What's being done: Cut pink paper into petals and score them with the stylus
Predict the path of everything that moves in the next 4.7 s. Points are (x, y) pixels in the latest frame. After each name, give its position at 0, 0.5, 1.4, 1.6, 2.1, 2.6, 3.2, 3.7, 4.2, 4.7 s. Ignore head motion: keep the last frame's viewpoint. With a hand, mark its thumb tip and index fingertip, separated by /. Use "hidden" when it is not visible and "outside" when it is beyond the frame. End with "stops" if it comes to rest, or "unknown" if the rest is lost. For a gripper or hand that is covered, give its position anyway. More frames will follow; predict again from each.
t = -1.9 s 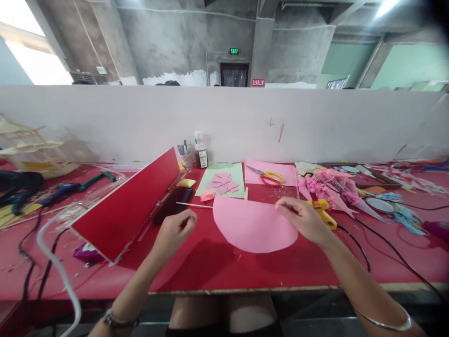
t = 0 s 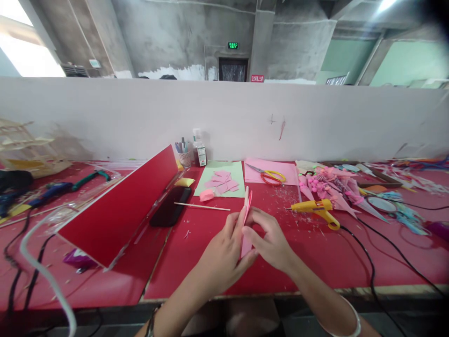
pink paper sheet with a rounded edge: (246, 223) (246, 234) (255, 266) (255, 267) (257, 268) (257, 269) (260, 267) (259, 248) (255, 247) (273, 252)
left hand: (255, 250)/(252, 218) (240, 230)/(243, 211) (235, 241)/(240, 226) (238, 238)/(241, 224) (238, 240)/(241, 230) (242, 241)/(244, 228) (246, 252)/(246, 232) (246, 261)/(248, 237) (241, 254)/(245, 235) (242, 256)/(245, 236)
right hand: (243, 229)/(247, 235) (252, 223)/(255, 237) (262, 227)/(265, 236) (261, 230)/(265, 238) (263, 231)/(266, 237) (269, 233)/(272, 238) (281, 247)/(275, 239) (276, 232)/(269, 234) (272, 249)/(266, 236) (286, 263)/(280, 262)

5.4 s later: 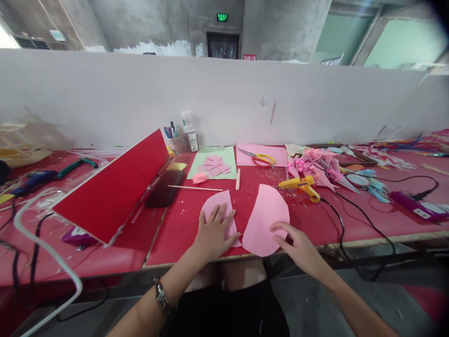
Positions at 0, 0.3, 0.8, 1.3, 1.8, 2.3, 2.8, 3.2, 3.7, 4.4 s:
pink paper sheet with a rounded edge: (267, 221) (275, 207) (248, 181) (236, 175) (227, 183) (233, 190) (229, 193) stops
left hand: (238, 234)/(235, 212) (237, 233)/(233, 212) (229, 208)/(230, 193) (217, 183)/(216, 189) (218, 182)/(219, 192) (223, 184)/(222, 195) (230, 192)/(228, 204) (229, 192)/(229, 202) (229, 191)/(227, 204) (227, 190)/(221, 204)
right hand: (276, 236)/(270, 231) (281, 228)/(278, 230) (257, 197)/(252, 190) (248, 172)/(250, 161) (241, 193)/(227, 182) (239, 183)/(240, 169) (232, 187)/(230, 190) (231, 190)/(229, 188) (230, 192)/(228, 189) (234, 186)/(244, 198)

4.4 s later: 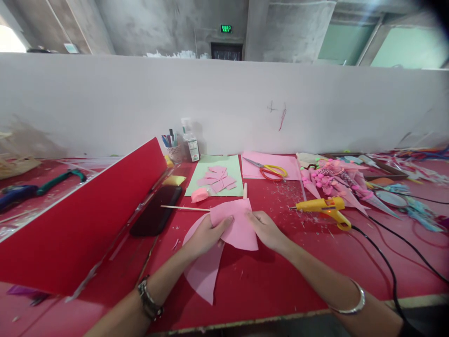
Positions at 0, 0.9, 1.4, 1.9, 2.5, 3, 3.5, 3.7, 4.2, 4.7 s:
pink paper sheet with a rounded edge: (236, 223) (227, 211) (232, 198) (228, 238) (224, 229) (234, 244) (229, 229) (224, 224) (231, 243) (236, 201)
left hand: (234, 218)/(227, 237) (223, 208)/(221, 217) (219, 205)/(216, 195) (230, 217)/(229, 223) (206, 198)/(214, 207) (238, 220)/(233, 233) (223, 208)/(212, 225) (217, 205)/(211, 221) (229, 219)/(232, 224) (217, 209)/(221, 209)
right hand: (244, 211)/(256, 227) (239, 217)/(248, 236) (254, 201)/(252, 212) (236, 221)/(243, 234) (246, 214)/(250, 227) (242, 222)/(242, 228) (257, 212)/(259, 219) (257, 207)/(255, 210) (237, 223)/(241, 232) (257, 197)/(250, 203)

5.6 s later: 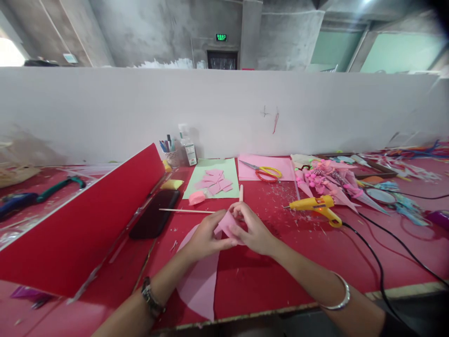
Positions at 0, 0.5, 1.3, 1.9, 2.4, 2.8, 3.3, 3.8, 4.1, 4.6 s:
pink paper sheet with a rounded edge: (229, 226) (229, 225) (230, 225) (228, 228) (225, 227) (225, 227) (227, 223) (227, 221) (228, 212) (214, 189)
left hand: (239, 240)/(235, 222) (236, 236)/(231, 226) (213, 213)/(220, 203) (217, 205)/(209, 220) (213, 204)/(205, 219) (211, 204)/(204, 218) (211, 202)/(201, 216) (210, 202)/(205, 214) (207, 199)/(206, 191) (211, 203)/(210, 210)
right hand: (229, 228)/(232, 219) (230, 235)/(228, 218) (240, 208)/(231, 210) (244, 204)/(243, 214) (240, 210)/(239, 220) (239, 212)/(238, 221) (244, 207)/(244, 218) (246, 205)/(245, 215) (250, 199)/(248, 208) (242, 207)/(239, 209)

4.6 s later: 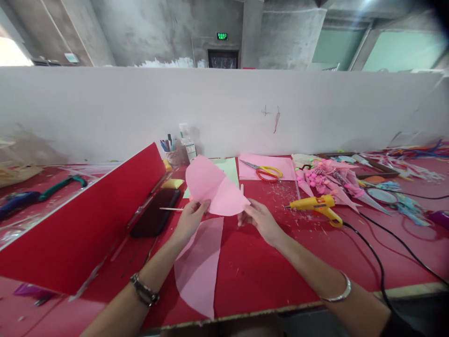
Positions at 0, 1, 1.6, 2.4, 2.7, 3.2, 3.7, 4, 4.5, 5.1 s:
pink paper sheet with a rounded edge: (215, 188) (224, 219) (224, 226) (227, 226) (229, 232) stops
left hand: (211, 202)/(210, 209) (211, 202)/(210, 214) (213, 204)/(208, 217) (211, 205)/(209, 216) (213, 205)/(207, 220) stops
right hand: (243, 206)/(240, 208) (242, 215)/(240, 220) (240, 213)/(248, 226) (237, 216)/(248, 228) (236, 219)/(249, 230) stops

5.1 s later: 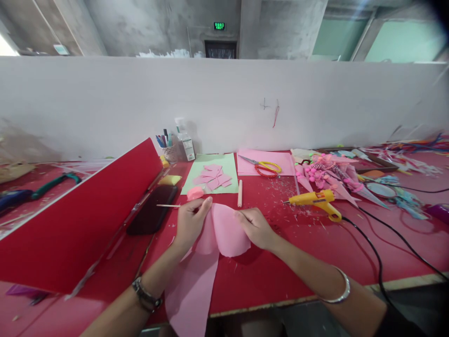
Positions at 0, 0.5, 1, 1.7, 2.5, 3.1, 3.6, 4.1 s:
pink paper sheet with a rounded edge: (225, 229) (225, 229) (234, 236) (236, 242) (236, 221) (244, 206) (246, 204) (237, 206)
pink paper quarter circle: hidden hidden hidden (211, 239) (205, 219) (209, 202) (203, 195) (199, 188)
left hand: (209, 200)/(202, 216) (210, 201)/(205, 216) (218, 207)/(214, 217) (222, 207)/(219, 220) (208, 197)/(208, 197) (203, 194)/(198, 207) (196, 192)/(195, 201) (187, 190)/(189, 188)

